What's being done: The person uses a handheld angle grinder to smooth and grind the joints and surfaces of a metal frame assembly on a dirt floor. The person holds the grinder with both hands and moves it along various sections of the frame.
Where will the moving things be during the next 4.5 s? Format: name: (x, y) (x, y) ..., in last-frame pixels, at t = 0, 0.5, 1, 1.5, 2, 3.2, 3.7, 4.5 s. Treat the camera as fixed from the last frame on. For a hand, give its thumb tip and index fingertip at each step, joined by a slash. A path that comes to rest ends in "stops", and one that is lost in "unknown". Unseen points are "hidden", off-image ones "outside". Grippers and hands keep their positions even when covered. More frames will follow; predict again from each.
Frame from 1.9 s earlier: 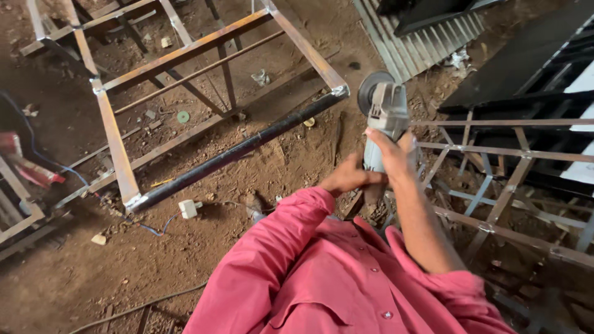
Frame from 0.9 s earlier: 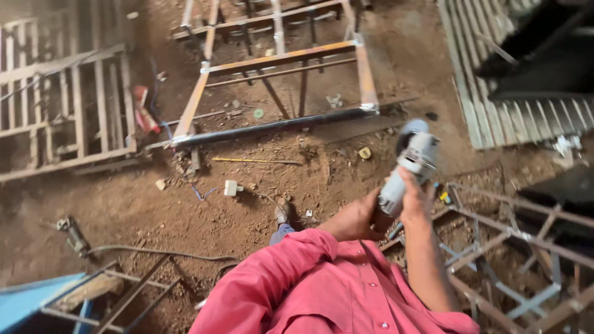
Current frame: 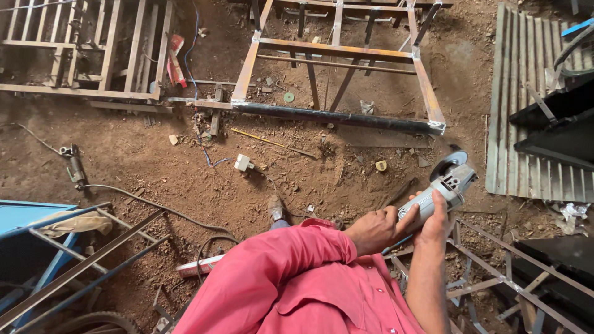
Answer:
grey angle grinder: (436, 197) (447, 210) (517, 276) (507, 280) (506, 269) (387, 281) (386, 307) (389, 310)
left hand: (397, 227)/(415, 205) (392, 242)/(408, 207) (278, 134)/(247, 95) (240, 118)/(228, 111) (180, 129)/(232, 115) (222, 128)/(232, 90) (221, 135)/(226, 95) (214, 114)/(211, 83)
right hand: (438, 194)/(435, 188) (453, 208)/(446, 199) (538, 266)/(506, 257) (527, 277)/(503, 265) (522, 265)/(498, 256) (406, 290)/(396, 270) (399, 320)/(402, 298) (404, 324)/(393, 300)

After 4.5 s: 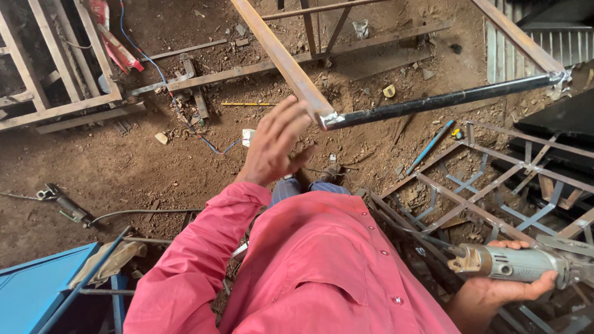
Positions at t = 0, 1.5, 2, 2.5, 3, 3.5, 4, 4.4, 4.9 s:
grey angle grinder: (527, 264) (523, 268) (520, 288) (439, 269) (331, 267) (329, 284) (327, 277) (303, 192) (289, 155)
left hand: (317, 147)/(308, 115) (321, 157)/(320, 134) (319, 157)/(327, 129) (321, 254)/(351, 213) (260, 248)/(301, 236) (264, 265)/(301, 255) (249, 316)/(299, 260) (284, 199)/(270, 213) (267, 155)/(251, 170)
right hand: (553, 276)/(524, 253) (546, 282)/(513, 260) (540, 303)/(510, 275) (451, 279)/(437, 254) (327, 266)/(343, 250) (326, 280)/(337, 267) (317, 270)/(334, 262) (273, 190)/(309, 207) (259, 141)/(288, 171)

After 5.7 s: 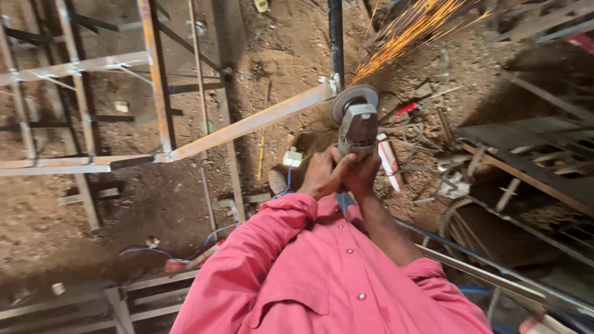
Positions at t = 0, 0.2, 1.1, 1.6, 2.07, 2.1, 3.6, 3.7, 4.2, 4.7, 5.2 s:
grey angle grinder: (357, 130) (336, 132) (322, 135) (331, 132) (335, 140) (334, 140) (325, 151) (329, 147) (342, 147) (354, 137) (358, 140)
left hand: (353, 157)/(343, 157) (333, 159)/(324, 142) (314, 160)/(302, 160) (324, 158)/(314, 163) (333, 190)/(315, 144) (333, 191)/(314, 143) (323, 191)/(308, 157) (324, 190)/(314, 162) (331, 192)/(330, 167) (357, 192)/(359, 165) (349, 192)/(355, 171)
right hand: (331, 153)/(354, 140) (316, 154)/(328, 144) (303, 154)/(318, 145) (314, 154)/(335, 143) (321, 157)/(322, 146) (322, 158)/(321, 146) (323, 160)/(317, 150) (327, 162)/(320, 150) (335, 162)/(333, 152) (338, 158)/(365, 143) (335, 159)/(360, 145)

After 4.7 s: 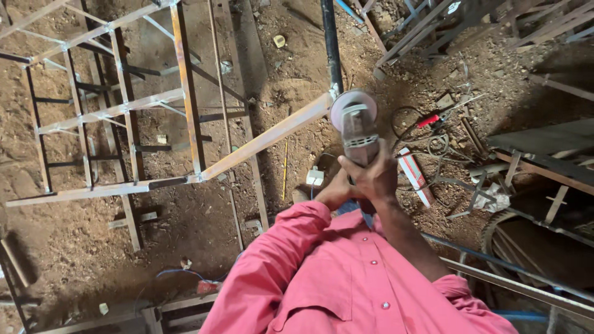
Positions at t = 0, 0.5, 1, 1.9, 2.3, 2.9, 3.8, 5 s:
grey angle grinder: (359, 139) (364, 142) (336, 146) (334, 146) (330, 148) (338, 146) (411, 120) (472, 22)
left hand: (368, 193)/(369, 167) (361, 194)/(366, 174) (335, 193)/(336, 169) (329, 189)/(328, 163) (326, 189)/(319, 155) (338, 192)/(325, 159) (432, 163)/(396, 142) (456, 82)/(435, 55)
right hand: (343, 157)/(369, 143) (341, 160)/(366, 146) (318, 165)/(339, 151) (319, 164)/(324, 154) (315, 167)/(318, 154) (324, 164)/(325, 155) (411, 138)/(399, 129) (461, 37)/(462, 21)

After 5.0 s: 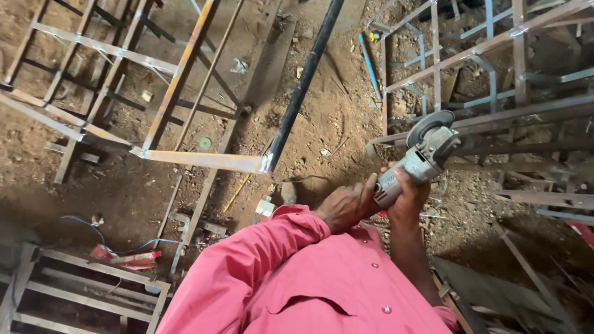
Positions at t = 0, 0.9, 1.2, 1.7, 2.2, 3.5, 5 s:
grey angle grinder: (414, 165) (518, 55) (537, 29) outside outside outside outside
left hand: (378, 208)/(372, 174) (313, 106)/(290, 110) (322, 91)/(298, 93) outside outside outside outside
right hand: (399, 173)/(409, 159) (517, 56)/(507, 48) (537, 26)/(525, 20) outside outside outside outside

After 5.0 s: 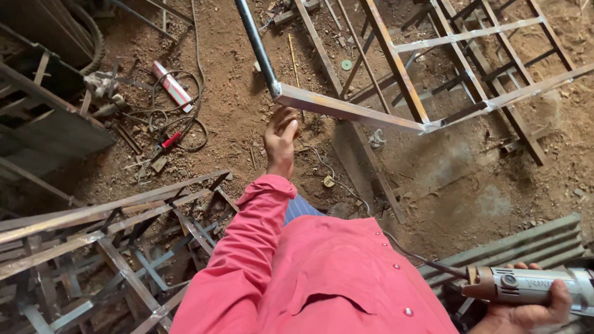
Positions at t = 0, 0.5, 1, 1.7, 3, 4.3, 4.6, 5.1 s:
grey angle grinder: (536, 288) (545, 267) (527, 280) (378, 250) (153, 262) (142, 256) (140, 218) (154, 148)
left hand: (294, 120)/(289, 107) (280, 109)/(281, 103) (282, 108)/(281, 105) (279, 80)/(279, 66) (282, 106)/(292, 90) (273, 40)/(275, 39) (258, 93)/(296, 70) (278, 114)/(306, 93)
right hand: (560, 286)/(549, 269) (558, 266)/(548, 247) (540, 281)/(521, 265) (396, 268)/(401, 252) (145, 269)/(167, 271) (130, 262)/(156, 263) (127, 222)/(154, 226) (145, 144)/(171, 156)

